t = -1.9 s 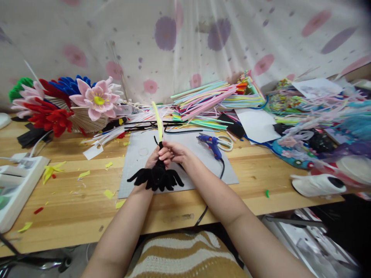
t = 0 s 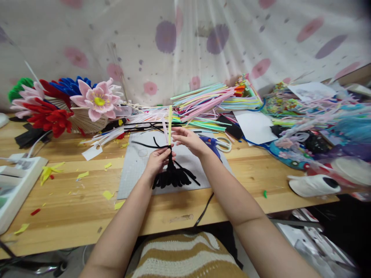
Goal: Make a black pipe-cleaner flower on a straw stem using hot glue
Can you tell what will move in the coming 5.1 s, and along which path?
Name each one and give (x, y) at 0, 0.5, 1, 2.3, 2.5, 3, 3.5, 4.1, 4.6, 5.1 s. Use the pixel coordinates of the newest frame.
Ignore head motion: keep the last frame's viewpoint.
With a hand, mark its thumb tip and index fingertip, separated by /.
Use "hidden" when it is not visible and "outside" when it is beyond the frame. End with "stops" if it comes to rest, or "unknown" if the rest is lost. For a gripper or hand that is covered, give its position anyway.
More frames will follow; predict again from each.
black pipe cleaner: (151, 146) (151, 135) (140, 139) (141, 139) (141, 141) (185, 124) (162, 141) (155, 121) (179, 141) (151, 138)
left hand: (172, 150)/(173, 146) (174, 152)/(171, 147) (173, 150)/(171, 148) (172, 147)/(173, 142) (173, 148)/(172, 149) (166, 144)/(165, 142) (170, 145)/(170, 137) (172, 147)/(171, 146) (172, 145)/(173, 141) (175, 147)/(173, 145)
right hand: (172, 138)/(171, 134) (166, 140)/(167, 139) (165, 137)/(167, 133) (172, 138)/(173, 141) (162, 146)/(160, 141) (174, 131)/(181, 134) (166, 146)/(167, 148) (161, 140)/(165, 143) (169, 146)/(169, 147) (167, 140)/(166, 136)

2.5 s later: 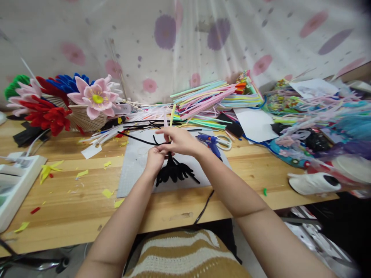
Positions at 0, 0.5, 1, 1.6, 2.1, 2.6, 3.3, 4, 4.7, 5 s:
black pipe cleaner: (140, 140) (185, 122) (161, 139) (155, 119) (179, 139) (151, 136) (186, 133) (148, 135) (182, 118) (182, 124)
left hand: (173, 146)/(171, 147) (165, 143)/(165, 141) (170, 143)/(170, 135) (172, 146)/(171, 144) (171, 144)/(173, 139) (175, 145)/(173, 143) (172, 144)/(172, 141) (176, 145)/(175, 142) (172, 147)/(170, 139) (171, 147)/(170, 140)
right hand: (161, 144)/(160, 139) (174, 129)/(181, 132) (165, 145)/(167, 147) (161, 138)/(165, 141) (169, 144)/(169, 145) (167, 138)/(165, 135) (176, 135)/(179, 138) (165, 140)/(162, 135) (172, 130)/(172, 130) (174, 130)/(174, 131)

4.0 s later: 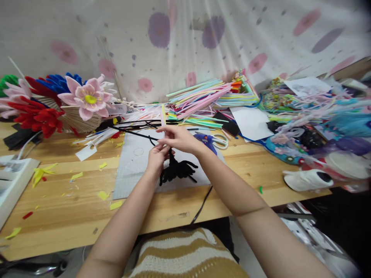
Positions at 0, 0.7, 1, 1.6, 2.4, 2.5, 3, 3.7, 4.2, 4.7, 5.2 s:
black pipe-cleaner flower on straw stem: (172, 161) (169, 162) (168, 162) (167, 161) (166, 162) (164, 162) (164, 163) (164, 169) (162, 160) stops
black pipe cleaner: (143, 136) (177, 118) (178, 124) (179, 129) (181, 143) (182, 141) (181, 136) (173, 144) (179, 137) (176, 142) (179, 137)
left hand: (172, 145)/(171, 142) (168, 147)/(166, 139) (167, 147)/(165, 140) (165, 147)/(163, 141) (164, 147)/(162, 142) (163, 148)/(162, 141) (163, 148)/(162, 143) (165, 147)/(168, 142) (162, 144)/(160, 142) (161, 144)/(160, 141) (158, 143)/(160, 143)
right hand: (160, 141)/(158, 135) (167, 130)/(167, 130) (169, 130)/(170, 131) (172, 134)/(172, 134) (168, 152)/(168, 154) (171, 150)/(171, 151) (175, 138)/(177, 139) (162, 147)/(162, 150) (165, 147)/(166, 148) (162, 152)/(160, 152) (168, 144)/(169, 145)

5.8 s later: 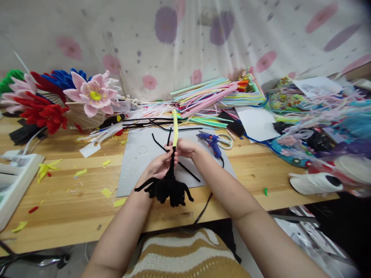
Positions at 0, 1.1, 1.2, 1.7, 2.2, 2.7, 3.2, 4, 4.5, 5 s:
black pipe-cleaner flower on straw stem: (171, 173) (172, 169) (172, 168) (168, 164) (168, 174) (164, 173) (172, 170) (166, 163) (169, 174) (173, 168)
black pipe cleaner: (169, 136) (148, 141) (149, 139) (179, 137) (170, 149) (168, 148) (158, 148) (176, 142) (168, 140) (162, 141)
left hand: (172, 150)/(174, 150) (176, 153)/(172, 152) (174, 152)/(172, 151) (167, 149)/(165, 148) (171, 154)/(171, 155) (169, 152)/(172, 154) (176, 153)/(177, 153) (164, 144)/(163, 145) (173, 155)/(176, 154) (179, 151)/(175, 152)
right hand: (165, 149)/(170, 147) (158, 151)/(159, 152) (159, 150)/(160, 151) (175, 144)/(175, 144) (168, 150)/(171, 148) (168, 150)/(170, 148) (171, 153)/(174, 152) (175, 142)/(181, 144) (168, 148)/(171, 147) (173, 146)/(174, 145)

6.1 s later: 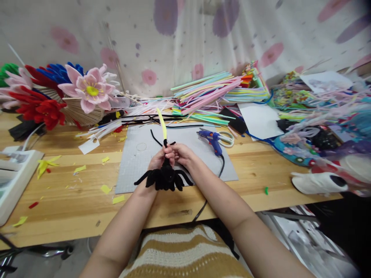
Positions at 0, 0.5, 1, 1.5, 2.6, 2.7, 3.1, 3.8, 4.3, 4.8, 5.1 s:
black pipe-cleaner flower on straw stem: (166, 166) (167, 162) (165, 165) (175, 162) (171, 163) (172, 166) (175, 166) (169, 161) (168, 162) (180, 161) (178, 161)
black pipe cleaner: (172, 144) (176, 137) (169, 143) (157, 143) (179, 138) (177, 140) (169, 145) (172, 132) (171, 140) (162, 138) (160, 136)
left hand: (168, 144)/(169, 147) (165, 145)/(164, 145) (169, 145)/(170, 143) (177, 145)/(175, 147) (175, 143)/(174, 144) (175, 145)/(175, 146) (178, 147)/(179, 146) (170, 144)/(170, 144) (172, 144)/(173, 138) (180, 144)/(180, 144) (179, 144)/(178, 147)
right hand: (165, 146)/(171, 149) (179, 135)/(183, 135) (164, 150)/(168, 150) (161, 146)/(159, 141) (178, 138)/(184, 141) (173, 142)/(178, 144) (173, 147)/(174, 146) (171, 130)/(178, 132) (168, 145)/(171, 148) (165, 139)/(165, 136) (159, 138)/(162, 135)

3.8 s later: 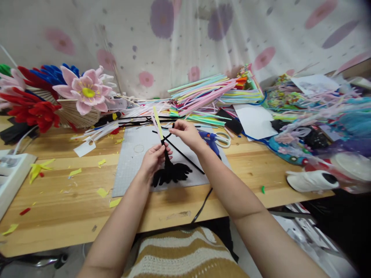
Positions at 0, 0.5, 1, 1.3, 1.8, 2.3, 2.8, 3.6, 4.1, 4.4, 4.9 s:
black pipe-cleaner flower on straw stem: (168, 162) (166, 163) (178, 162) (176, 163) (169, 158) (170, 163) (179, 169) (177, 170) (174, 169) (173, 168) (171, 167)
black pipe cleaner: (170, 134) (169, 142) (160, 139) (158, 137) (172, 135) (173, 141) (174, 144) (178, 147) (175, 145) (174, 146) (169, 144)
left hand: (168, 145)/(168, 145) (170, 145)/(171, 139) (178, 145)/(178, 145) (177, 146)/(176, 148) (170, 141)/(170, 140) (175, 147)/(173, 135) (184, 151)/(185, 147) (179, 147)/(182, 151) (180, 149)/(180, 154) (178, 148)/(179, 154) (174, 147)/(175, 151)
right hand: (169, 131)/(176, 134) (166, 146)/(169, 149) (163, 141)/(162, 137) (157, 140)/(159, 136) (175, 132)/(182, 134) (170, 145)/(173, 147) (182, 137)/(177, 139) (176, 141)/(177, 145) (172, 142)/(174, 145) (170, 141)/(174, 139) (166, 140)/(167, 141)

